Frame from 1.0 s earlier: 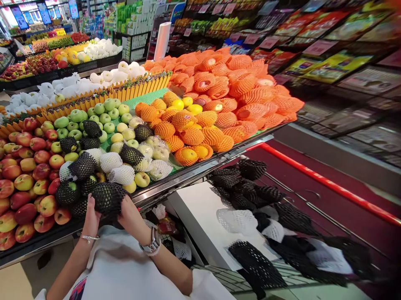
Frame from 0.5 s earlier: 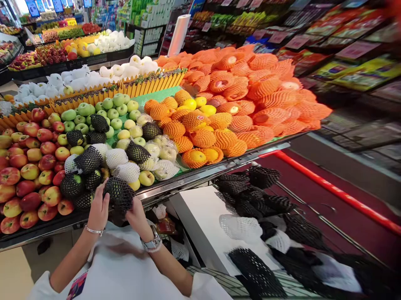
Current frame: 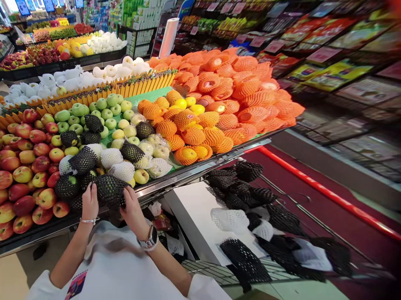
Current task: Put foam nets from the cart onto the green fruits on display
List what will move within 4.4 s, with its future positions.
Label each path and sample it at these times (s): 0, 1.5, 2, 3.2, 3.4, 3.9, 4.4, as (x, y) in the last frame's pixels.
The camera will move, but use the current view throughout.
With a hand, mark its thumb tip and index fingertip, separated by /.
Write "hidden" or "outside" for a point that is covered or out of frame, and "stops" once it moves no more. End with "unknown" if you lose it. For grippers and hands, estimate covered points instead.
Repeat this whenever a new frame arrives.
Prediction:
green fruit in black foam net: (111, 191) (121, 196) (134, 195) (113, 135) stops
black foam net: (244, 261) (244, 261) (244, 261) (236, 248) (235, 247) (168, 183) (135, 186)
left hand: (96, 183)/(97, 180) (123, 215)/(108, 182) (123, 210)/(135, 181) (117, 144)/(105, 126) (116, 140)/(105, 125) (144, 196)/(147, 194) (120, 187)/(116, 188)
right hand: (123, 204)/(116, 187) (140, 219)/(145, 180) (131, 213)/(132, 182) unknown

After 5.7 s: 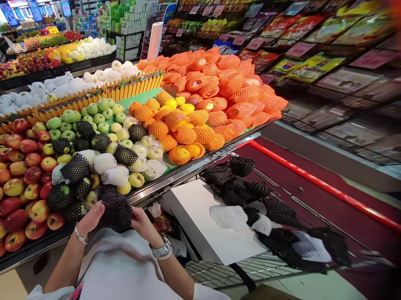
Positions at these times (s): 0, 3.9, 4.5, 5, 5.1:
black foam net: (117, 211) (131, 205) (137, 204) (149, 200) (147, 199)
yellow-green apple: (137, 179) (130, 205) (134, 203) (146, 200) (145, 198)
right hand: (120, 219)/(125, 221) (132, 214)/(124, 208) (126, 216)/(139, 190) (138, 212)/(144, 189) (143, 208)/(145, 187)

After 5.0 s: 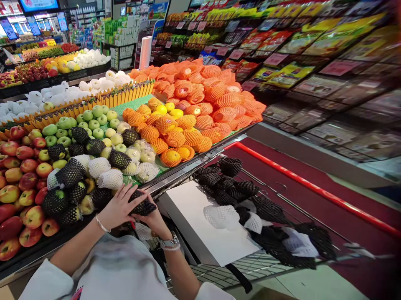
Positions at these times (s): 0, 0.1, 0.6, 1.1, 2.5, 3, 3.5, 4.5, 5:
black foam net: (142, 203) (140, 201) (141, 183) (138, 179) (137, 183) stops
yellow-green apple: (140, 203) (138, 201) (140, 183) (137, 179) (137, 184) stops
black foam net: hidden hidden hidden hidden hidden hidden (160, 208) (110, 191) (119, 211)
left hand: (136, 220)/(146, 197) (135, 213)/(145, 187) (134, 192)/(137, 172) (129, 189)/(132, 174) (141, 188)/(146, 184) (152, 241)/(156, 242) (154, 230)/(161, 227) (103, 192)/(104, 190) (110, 209)/(106, 212)
right hand: (132, 214)/(137, 192) (136, 210)/(138, 190) (146, 189)/(147, 179) (134, 185)/(136, 173) unknown

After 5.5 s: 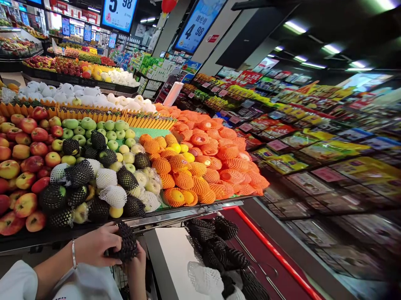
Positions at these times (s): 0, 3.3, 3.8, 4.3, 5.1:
black foam net: (123, 242) hidden hidden (101, 225) (92, 217)
green apple: hidden (94, 133) (98, 209) (92, 214) (93, 219)
left hand: (119, 262)/(112, 255) (95, 125)/(93, 127) (92, 199)/(102, 200) (91, 215)/(95, 204) (82, 214)/(87, 203)

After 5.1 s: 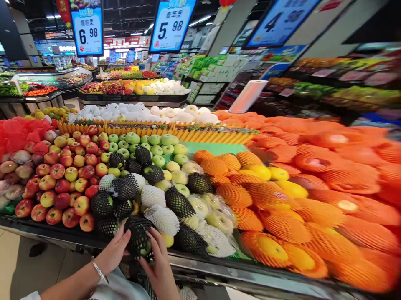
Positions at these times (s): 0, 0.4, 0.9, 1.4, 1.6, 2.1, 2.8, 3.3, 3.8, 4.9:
black foam net: (139, 236) (143, 239) (140, 250) (144, 245) (138, 236) (145, 249) (124, 161) (121, 161) stops
green apple: (140, 238) (145, 244) (141, 250) (146, 242) (138, 232) (142, 238) (123, 161) (121, 161) stops
white foam net: hidden hidden hidden hidden hidden hidden hidden outside outside (159, 261)
left hand: (129, 229)/(132, 219) (132, 236)/(127, 217) (144, 283)/(152, 239) (145, 265)/(146, 233) (144, 255)/(133, 216) (135, 240)/(142, 221) (127, 169)/(129, 154) unknown
right hand: (143, 250)/(144, 231) (141, 254)/(148, 234) (144, 258)/(146, 233) (149, 251)/(156, 230) (163, 254)/(163, 230) (162, 242)/(152, 224) (192, 274)/(185, 261) outside outside (179, 284)/(183, 282)

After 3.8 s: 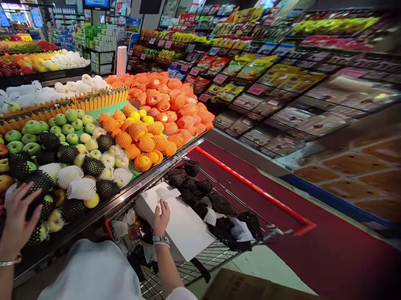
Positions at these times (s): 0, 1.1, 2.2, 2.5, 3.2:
white foam net: (165, 195) (75, 233) (79, 227) (87, 238) (77, 237)
left hand: (43, 204)/(44, 191) (63, 223)/(60, 219) (77, 235)/(81, 215) (90, 254)/(93, 225) (76, 245)/(79, 221)
right hand: (158, 204)/(158, 199) (91, 235)/(89, 234) (84, 231)/(86, 227) (86, 226)/(84, 227) (78, 247)/(73, 254)

